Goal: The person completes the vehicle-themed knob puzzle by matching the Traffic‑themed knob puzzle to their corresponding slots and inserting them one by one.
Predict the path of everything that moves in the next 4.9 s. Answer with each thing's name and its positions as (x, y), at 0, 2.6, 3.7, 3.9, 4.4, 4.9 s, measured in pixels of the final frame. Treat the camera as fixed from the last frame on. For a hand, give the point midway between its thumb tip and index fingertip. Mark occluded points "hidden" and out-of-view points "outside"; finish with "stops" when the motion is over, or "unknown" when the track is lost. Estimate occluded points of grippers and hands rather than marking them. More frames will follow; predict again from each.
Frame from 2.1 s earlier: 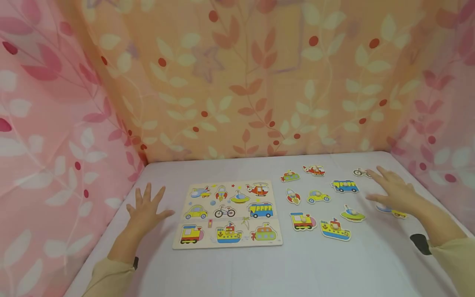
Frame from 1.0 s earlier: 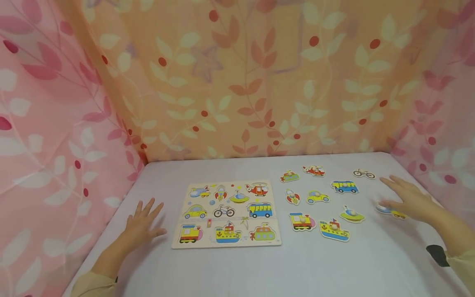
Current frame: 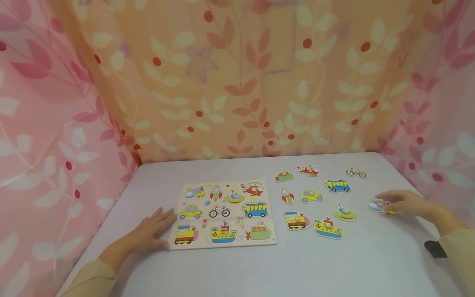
blue and yellow airplane puzzle piece: (381, 208) (373, 204) (345, 196) (342, 195) (333, 196) (320, 194)
right hand: (380, 205) (369, 201) (341, 196) (338, 195) (330, 196) (317, 193)

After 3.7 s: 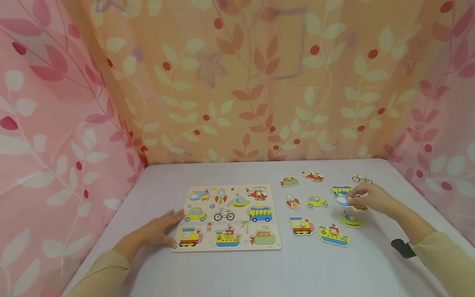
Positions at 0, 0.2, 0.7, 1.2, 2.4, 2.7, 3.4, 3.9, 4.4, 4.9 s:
blue and yellow airplane puzzle piece: (351, 202) (348, 201) (339, 202) (326, 200) (301, 201) (296, 200) (286, 198) (278, 198) (273, 197) (265, 198)
right hand: (347, 202) (344, 201) (335, 202) (322, 198) (298, 198) (293, 197) (282, 197) (275, 197) (268, 196) (262, 197)

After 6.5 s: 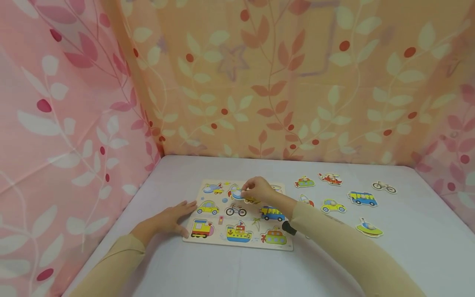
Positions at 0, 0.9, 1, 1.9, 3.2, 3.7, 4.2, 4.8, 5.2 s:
blue and yellow airplane puzzle piece: (243, 196) (225, 193) (224, 193) (213, 188) stops
right hand: (240, 194) (222, 192) (220, 192) (210, 187) (234, 183) (248, 185) (267, 188) (291, 189) (301, 194)

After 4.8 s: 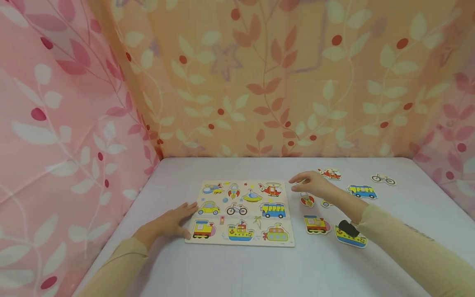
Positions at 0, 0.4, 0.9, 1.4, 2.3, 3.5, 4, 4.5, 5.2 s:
red and white rocket puzzle piece: (307, 200) (307, 200) (307, 200) (307, 200) (303, 198) (268, 189) (257, 189) (244, 193) (234, 193)
right hand: (290, 187) (300, 191) (306, 197) (306, 198) (301, 197) (267, 187) (255, 188) (244, 191) (234, 192)

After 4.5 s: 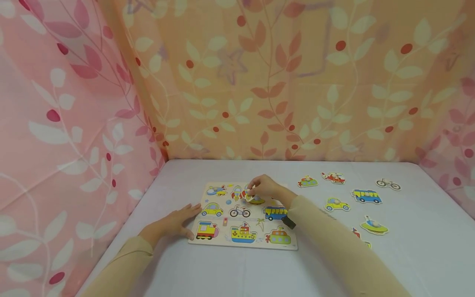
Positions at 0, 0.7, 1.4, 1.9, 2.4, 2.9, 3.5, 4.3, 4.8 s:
red and white rocket puzzle piece: (247, 195) (237, 195) stops
right hand: (247, 193) (237, 194) (236, 194) (238, 194) (254, 190) (275, 191) (302, 190) (333, 196) (352, 209)

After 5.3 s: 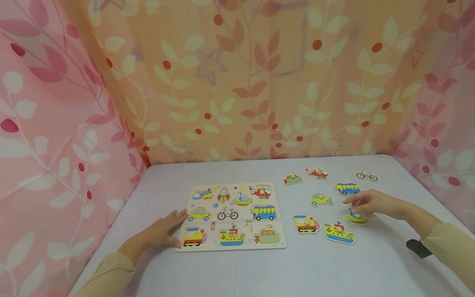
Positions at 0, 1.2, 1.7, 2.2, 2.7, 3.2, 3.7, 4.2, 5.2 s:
yellow flying saucer puzzle piece: (356, 217) (356, 218) (356, 218) (348, 212) (330, 201) (311, 199) (290, 196) (274, 193) (249, 198)
right hand: (348, 209) (354, 218) (355, 218) (347, 213) (329, 202) (308, 198) (288, 196) (273, 193) (250, 197)

